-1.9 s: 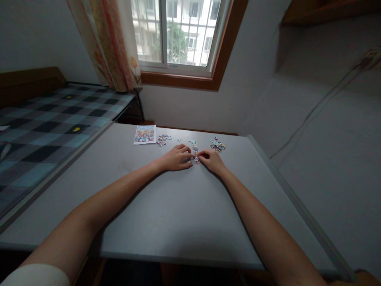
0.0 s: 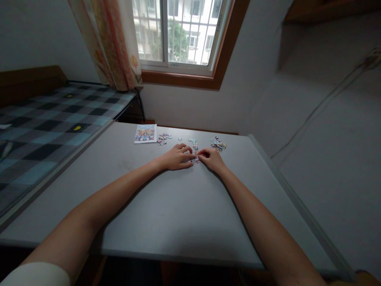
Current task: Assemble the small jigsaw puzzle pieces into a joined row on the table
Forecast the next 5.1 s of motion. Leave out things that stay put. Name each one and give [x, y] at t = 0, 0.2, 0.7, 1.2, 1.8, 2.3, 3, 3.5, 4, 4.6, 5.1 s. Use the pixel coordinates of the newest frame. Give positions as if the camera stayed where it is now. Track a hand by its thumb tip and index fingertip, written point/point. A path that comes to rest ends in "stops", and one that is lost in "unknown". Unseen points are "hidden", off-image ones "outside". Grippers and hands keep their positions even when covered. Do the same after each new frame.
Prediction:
left hand: [192, 165]/[197, 158] [192, 165]/[197, 158] [192, 166]/[197, 162] [192, 166]/[196, 162] [191, 165]/[196, 161] [191, 167]/[199, 161] [190, 167]/[197, 161] [191, 167]/[197, 162] [190, 166]/[198, 162] [183, 150]/[187, 149] [163, 134]/[166, 133]

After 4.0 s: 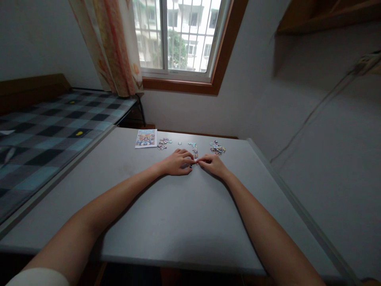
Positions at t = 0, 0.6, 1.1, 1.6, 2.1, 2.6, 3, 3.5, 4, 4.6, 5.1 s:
dark blue patterned puzzle piece: hidden hidden hidden hidden hidden hidden hidden [161, 145] [163, 145] [195, 157] [195, 158]
left hand: [191, 170]/[198, 166] [184, 154]/[187, 153] [164, 139]/[167, 138] [152, 135]/[154, 134] [150, 135]/[152, 131] [152, 135]/[154, 133] [160, 141]/[157, 142] [161, 148]/[159, 145] [163, 147]/[160, 146] [194, 159]/[193, 159] [193, 157]/[192, 158]
right hand: [199, 163]/[196, 163] [202, 159]/[197, 158] [203, 159]/[199, 157] [203, 158]/[198, 158] [211, 150]/[208, 146] [214, 152]/[211, 144] [212, 152]/[207, 150] [212, 153]/[207, 151] [212, 153]/[207, 152] [198, 155]/[197, 160] [196, 159]/[196, 161]

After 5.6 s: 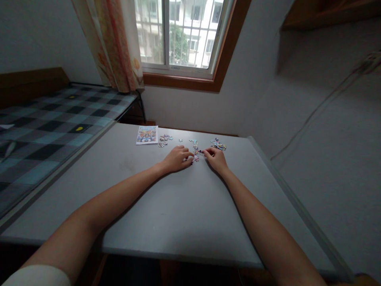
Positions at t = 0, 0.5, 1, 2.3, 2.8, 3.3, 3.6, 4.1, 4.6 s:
pink and white puzzle piece: [196, 160] [195, 157] [196, 157] [196, 152] stops
dark blue patterned puzzle piece: [201, 151] [200, 152] [198, 151] [192, 151] stops
left hand: [193, 160]/[194, 159] [195, 166]/[198, 161] [192, 156]/[191, 152] stops
right hand: [204, 151]/[203, 154] [203, 151]/[202, 154] [200, 151]/[199, 154] [196, 154]/[195, 152] stops

